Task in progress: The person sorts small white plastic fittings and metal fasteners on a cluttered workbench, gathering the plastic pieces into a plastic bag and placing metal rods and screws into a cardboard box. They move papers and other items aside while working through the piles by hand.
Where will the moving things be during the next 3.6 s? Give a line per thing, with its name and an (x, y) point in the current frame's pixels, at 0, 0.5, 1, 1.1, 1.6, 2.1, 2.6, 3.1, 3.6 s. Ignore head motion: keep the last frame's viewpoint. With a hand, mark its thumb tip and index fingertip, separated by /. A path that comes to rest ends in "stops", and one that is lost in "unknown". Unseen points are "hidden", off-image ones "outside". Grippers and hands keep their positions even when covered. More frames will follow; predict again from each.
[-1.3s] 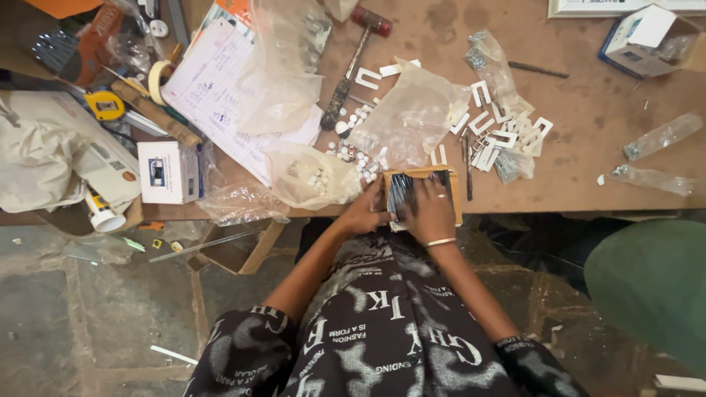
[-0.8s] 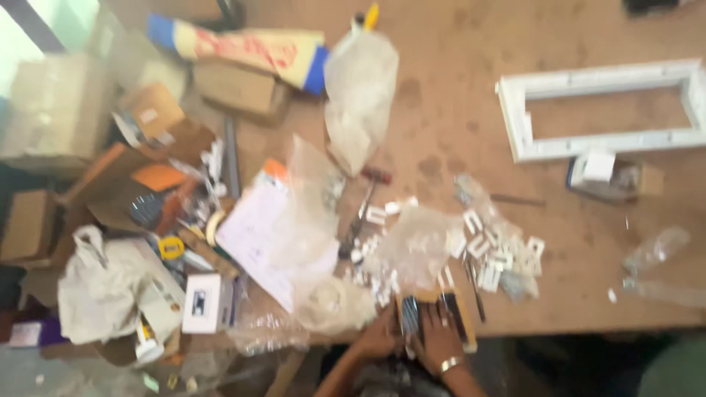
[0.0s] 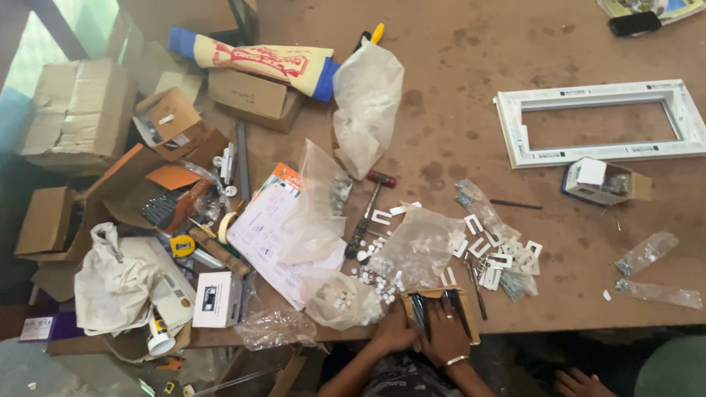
left hand: (420, 332)/(392, 293) (389, 351)/(392, 345) (189, 310)/(174, 287) (150, 301)/(133, 286) (170, 298)/(151, 287) (160, 294)/(142, 283) (160, 292)/(148, 287) (158, 290)/(144, 285) (155, 290)/(140, 285)
right hand: (419, 329)/(431, 301) (431, 323)/(442, 299) (442, 316)/(444, 307) (415, 305)/(419, 296) (263, 265)/(259, 261) (165, 208)/(158, 201) (187, 193)/(187, 169) (173, 206)/(181, 172) (165, 199)/(162, 180)

